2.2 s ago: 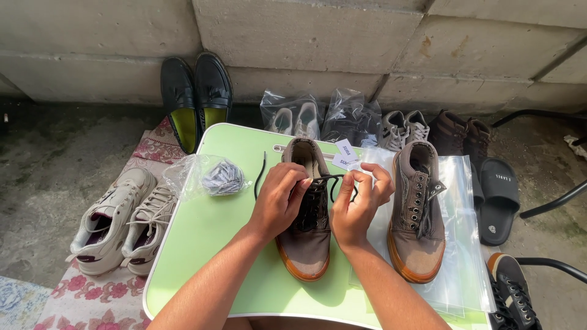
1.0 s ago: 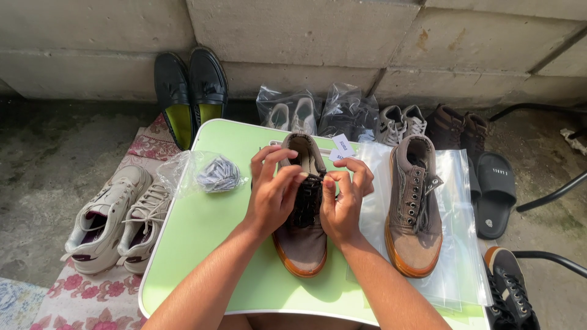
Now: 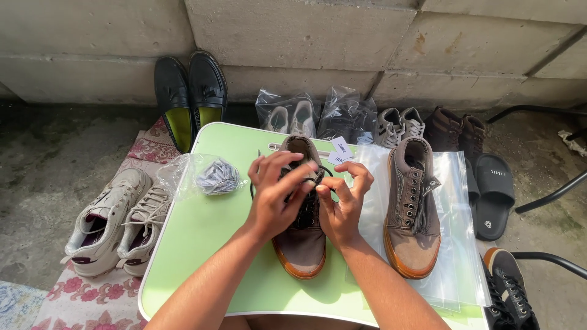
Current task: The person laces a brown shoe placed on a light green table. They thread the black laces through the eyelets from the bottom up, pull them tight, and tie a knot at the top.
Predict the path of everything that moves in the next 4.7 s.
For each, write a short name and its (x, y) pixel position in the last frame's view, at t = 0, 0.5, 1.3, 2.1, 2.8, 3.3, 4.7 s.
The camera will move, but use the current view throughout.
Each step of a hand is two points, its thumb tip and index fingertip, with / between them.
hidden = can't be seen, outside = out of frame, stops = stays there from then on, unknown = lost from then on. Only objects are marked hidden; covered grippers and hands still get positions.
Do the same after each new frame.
left hand: (315, 183)/(316, 163) (308, 180)/(305, 157) (304, 177)/(303, 178) (284, 169)/(287, 171) (304, 181)/(301, 184) (297, 180)/(295, 183) (308, 181)/(299, 188)
right hand: (316, 185)/(319, 188) (317, 183)/(317, 183) (309, 183)/(313, 182) (304, 177)/(309, 178) (309, 186)/(309, 184) (316, 177)/(315, 180) (328, 176)/(324, 180)

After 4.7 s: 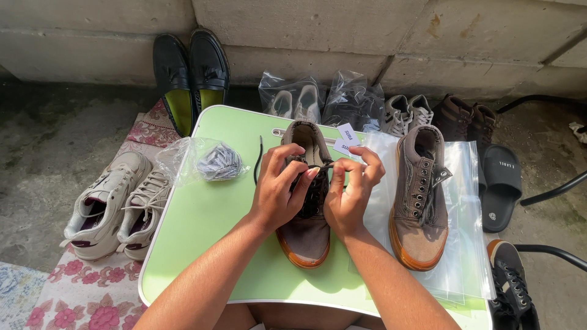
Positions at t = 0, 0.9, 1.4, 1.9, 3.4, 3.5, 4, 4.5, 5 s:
black shoelace: (316, 179) (314, 181) (313, 179) (312, 180) (309, 180) (309, 180) (308, 176) (324, 169) (369, 159)
left hand: (316, 168)/(306, 175) (296, 163)/(308, 152) (307, 165)/(311, 157) (292, 153)/(292, 160) (299, 167)/(293, 171) (293, 163)/(285, 175) (295, 156)/(297, 169) (317, 127)/(321, 152) (364, 121)/(361, 157)
right hand: (337, 163)/(332, 167) (336, 155)/(341, 144) (327, 163)/(322, 157) (330, 157)/(327, 148) (330, 159)/(328, 159) (335, 156)/(332, 162) (339, 159)/(328, 174) (355, 141)/(345, 166) (372, 134)/(354, 162)

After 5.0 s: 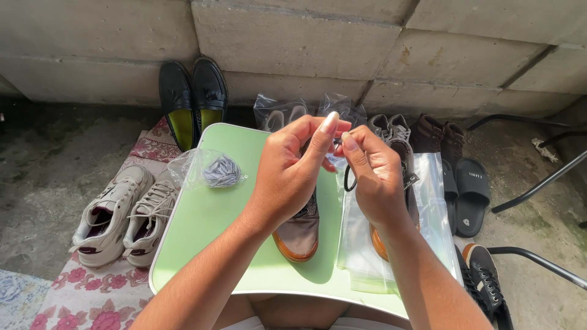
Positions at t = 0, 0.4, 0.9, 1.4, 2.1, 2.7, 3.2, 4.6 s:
black shoelace: (341, 154) (357, 139) (327, 161) (310, 167) (316, 171) (301, 171) (298, 185) (300, 196)
left hand: (334, 122)/(335, 152) (348, 121)/(351, 135) (340, 113)/(355, 110) (298, 112)/(308, 142) (315, 192)/(311, 190) (327, 179)/(332, 184) (327, 215)/(319, 210) (298, 225)/(304, 222)
right hand: (344, 136)/(331, 159) (369, 120)/(358, 136) (307, 183)/(306, 169) (308, 178)/(299, 185) (343, 136)/(331, 136) (308, 205)/(295, 196) (314, 185)/(306, 196) (317, 178)/(310, 175)

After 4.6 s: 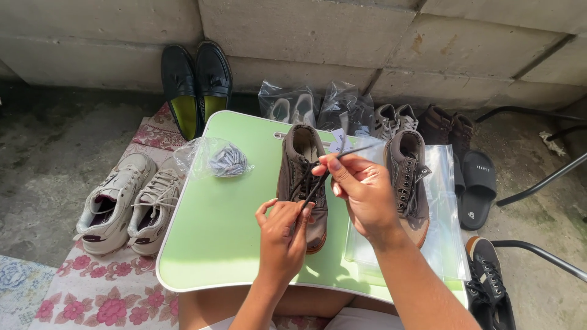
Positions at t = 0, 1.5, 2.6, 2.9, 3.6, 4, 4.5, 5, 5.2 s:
black shoelace: (314, 183) (297, 202) (295, 180) (307, 173) (304, 165) (301, 165) stops
left hand: (311, 212)/(316, 209) (268, 193)/(270, 186) (271, 159)/(259, 190) (314, 164)/(303, 179) (310, 165)/(301, 164) (285, 144)/(283, 148) (286, 150)/(287, 162) (309, 179)/(303, 180) (317, 185)/(312, 189)
right hand: (332, 165)/(324, 162) (304, 209)/(302, 215) (311, 174)/(312, 189) (312, 173)/(310, 183) (310, 170)/(305, 178) (323, 166)/(319, 180) (310, 173)/(308, 181) (322, 166)/(314, 143) (320, 167)/(310, 145)

